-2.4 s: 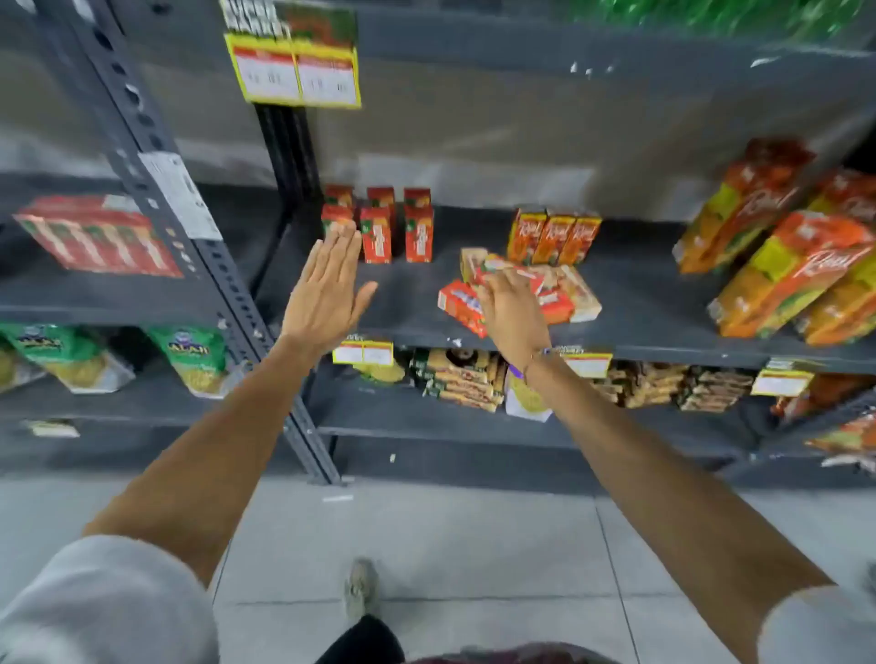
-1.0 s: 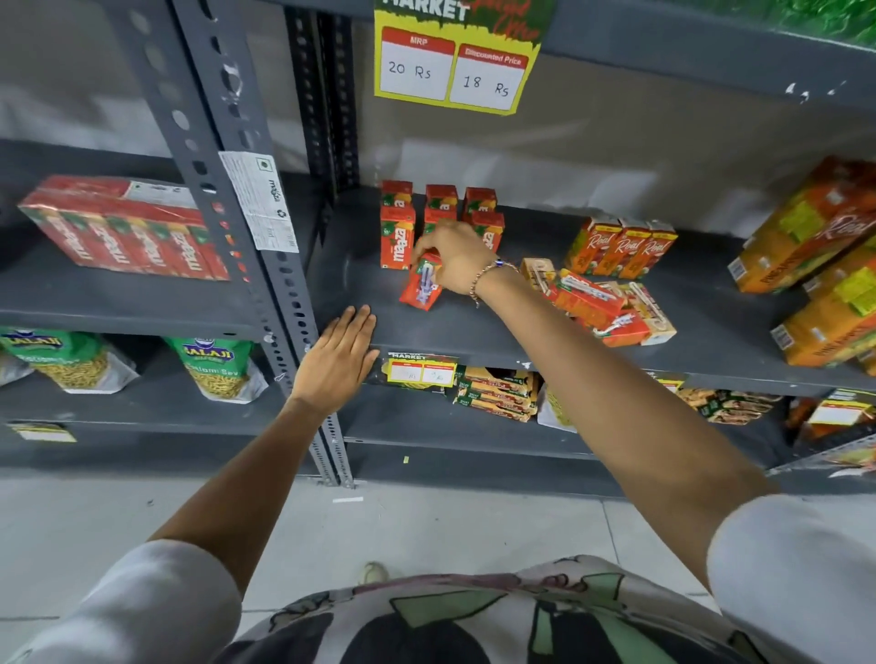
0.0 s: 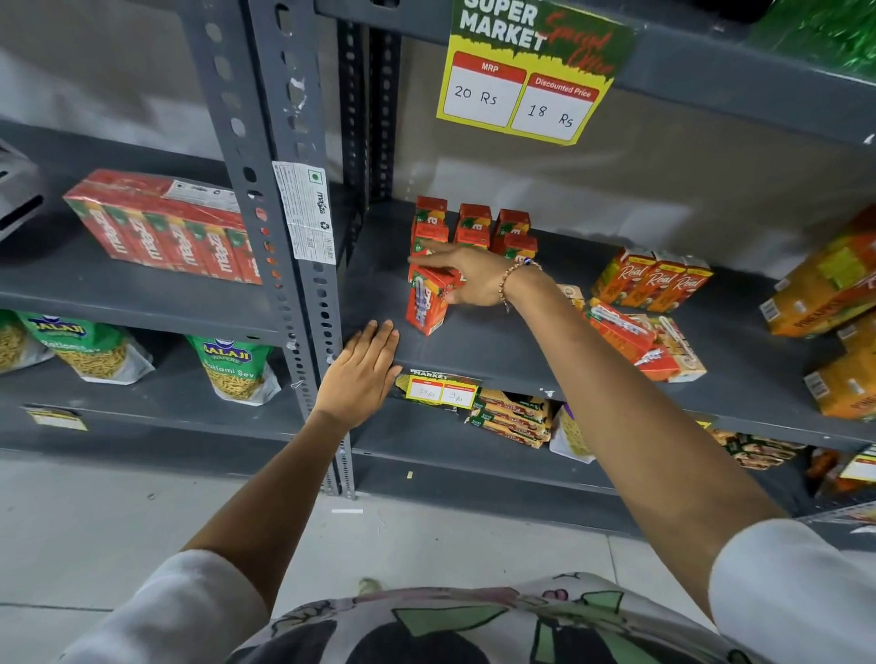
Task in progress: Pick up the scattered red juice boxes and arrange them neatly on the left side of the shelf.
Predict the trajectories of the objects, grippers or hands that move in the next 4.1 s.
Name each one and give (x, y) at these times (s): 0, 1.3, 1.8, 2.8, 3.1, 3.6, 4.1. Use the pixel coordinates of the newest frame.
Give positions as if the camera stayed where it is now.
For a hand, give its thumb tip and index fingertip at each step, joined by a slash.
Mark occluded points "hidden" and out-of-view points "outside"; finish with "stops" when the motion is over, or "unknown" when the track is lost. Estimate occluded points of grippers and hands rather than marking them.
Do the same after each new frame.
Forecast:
red Maaza juice box: (620, 330) (620, 330) (599, 318) (462, 308) stops
right hand: (435, 303)/(415, 266) (491, 250)/(506, 265) (580, 323)/(602, 300) (464, 303)/(476, 257) (455, 287)/(481, 256) (452, 302)/(475, 277) (460, 301)/(469, 269)

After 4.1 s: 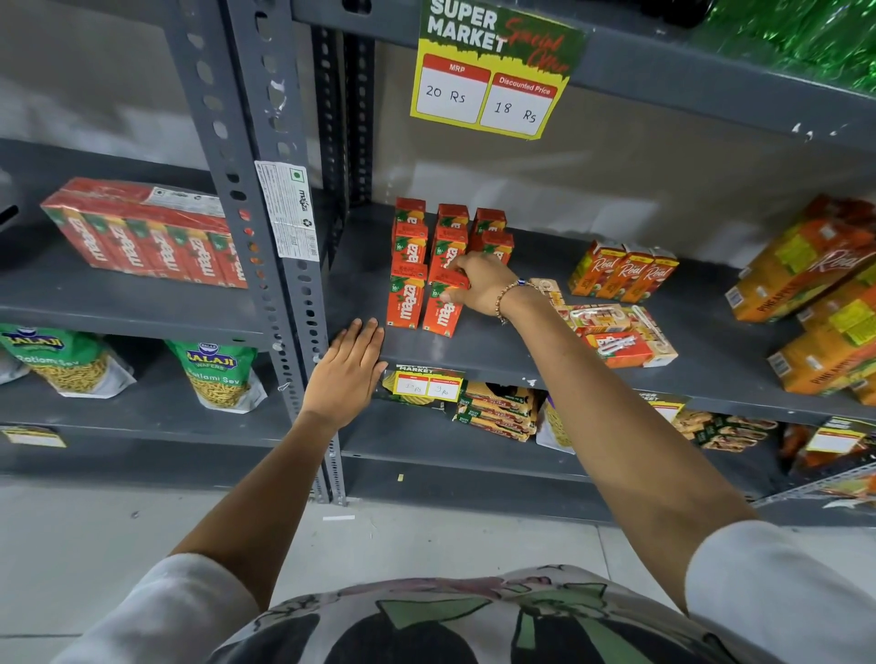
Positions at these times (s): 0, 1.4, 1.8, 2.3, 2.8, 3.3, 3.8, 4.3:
red Maaza juice box: (620, 349) (579, 359) (513, 295) (495, 309) stops
right hand: (441, 296)/(449, 265) (582, 365)/(573, 337) (489, 282)/(507, 242) (489, 307)/(504, 272) (477, 282)/(500, 264) (487, 307)/(503, 278) (492, 306)/(497, 281) (501, 301)/(509, 264)

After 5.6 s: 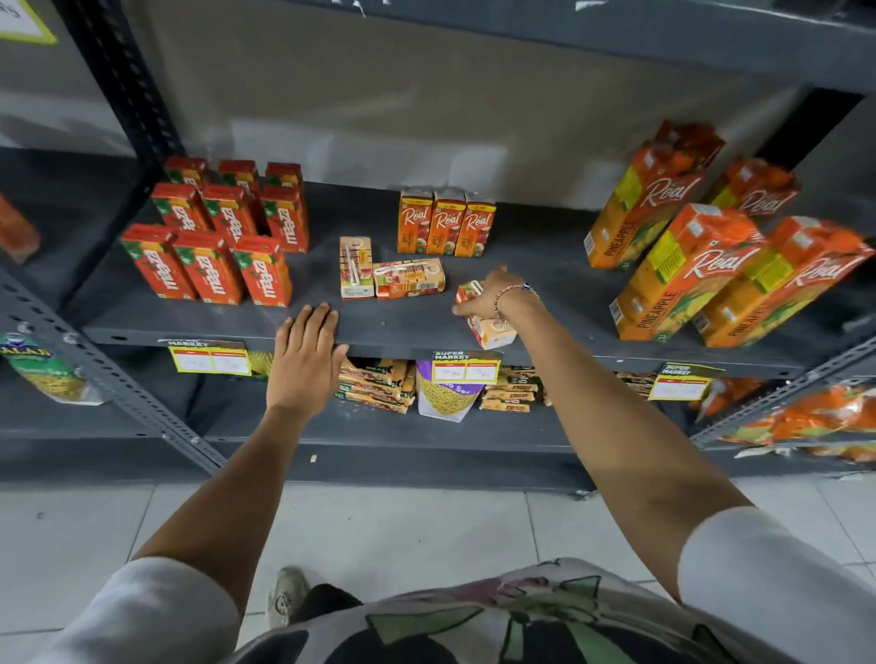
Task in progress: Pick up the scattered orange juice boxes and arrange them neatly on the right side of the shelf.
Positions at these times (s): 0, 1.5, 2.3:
small orange Real juice box: (485, 316) (477, 288) (483, 288)
right hand: (459, 311)/(493, 276) (485, 292)/(461, 241) (481, 283)/(483, 248)

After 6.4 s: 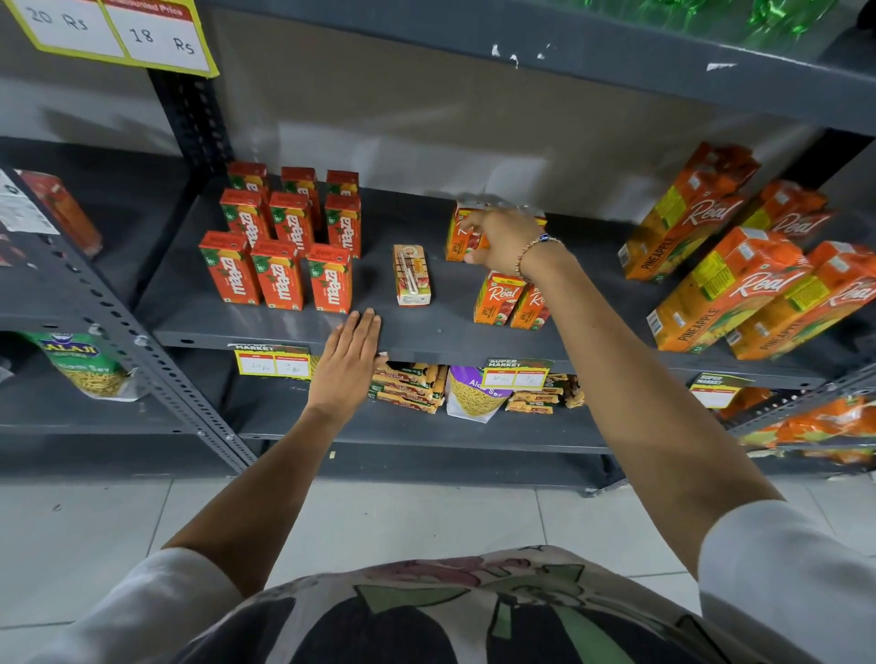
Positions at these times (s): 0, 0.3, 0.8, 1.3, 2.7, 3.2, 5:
small orange Real juice box: (412, 274) (407, 268) (412, 275) (448, 282) (448, 295) (449, 297) (457, 291)
right hand: (463, 251)/(456, 223) (396, 315)/(395, 279) (415, 302)/(409, 279) (464, 286)/(446, 252) (433, 274)/(447, 253) (443, 278)/(471, 274) (436, 246)/(478, 257)

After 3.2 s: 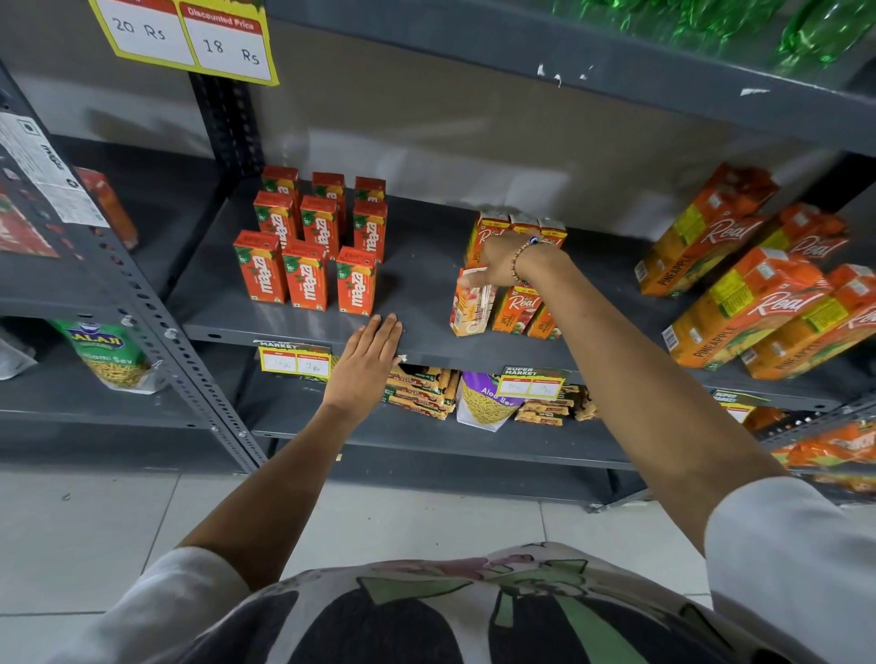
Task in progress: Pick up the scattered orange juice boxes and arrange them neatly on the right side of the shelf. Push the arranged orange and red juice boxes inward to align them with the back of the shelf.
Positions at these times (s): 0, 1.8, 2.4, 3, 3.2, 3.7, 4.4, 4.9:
small orange Real juice box: (543, 323) (543, 323) (575, 303) (576, 296) (571, 298) (577, 319) (568, 322) (566, 324)
small orange Real juice box: (516, 309) (516, 309) (516, 309) (520, 300) (520, 302) (532, 320) stops
small orange Real juice box: (472, 304) (480, 298) (486, 293) (487, 295) (486, 296) (498, 315) stops
left hand: (387, 358)/(389, 324) (403, 352)/(393, 321) (498, 321)/(476, 285) (510, 325)/(494, 299) (508, 327)/(493, 301) (519, 343)/(506, 319) (519, 341)/(500, 313) (481, 278)/(470, 256)
right hand: (467, 285)/(495, 282) (462, 254)/(501, 266) (546, 319)/(564, 300) (529, 318)/(531, 297) (528, 320)/(530, 299) (540, 340)/(540, 317) (540, 342)/(541, 316) (598, 219)/(590, 214)

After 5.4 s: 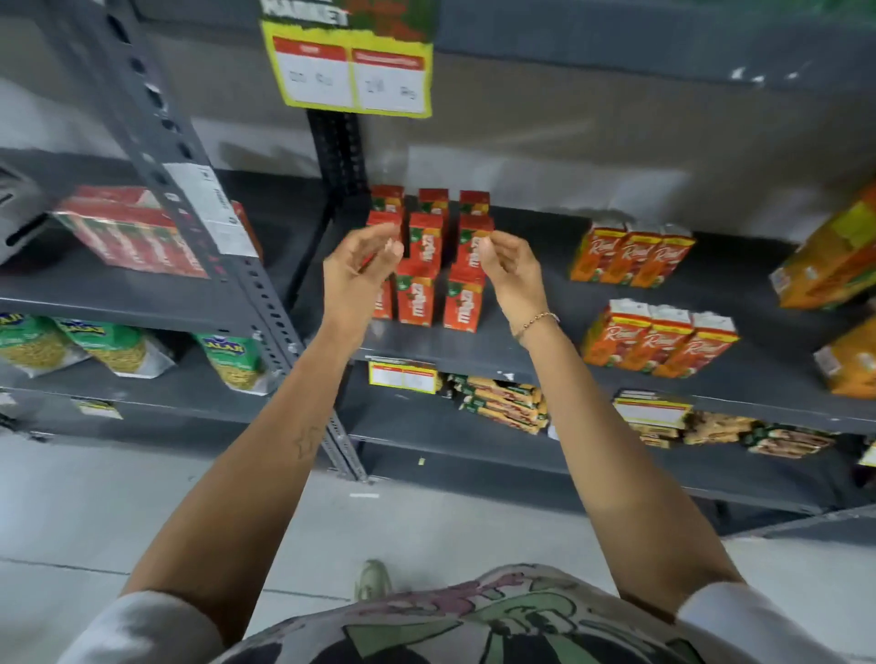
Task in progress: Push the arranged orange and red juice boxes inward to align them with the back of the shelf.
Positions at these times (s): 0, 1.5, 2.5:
left hand: (396, 251)/(389, 232) (399, 321)/(395, 293) (403, 336)/(395, 306)
right hand: (478, 253)/(487, 244) (421, 314)/(434, 295) (422, 331)/(433, 308)

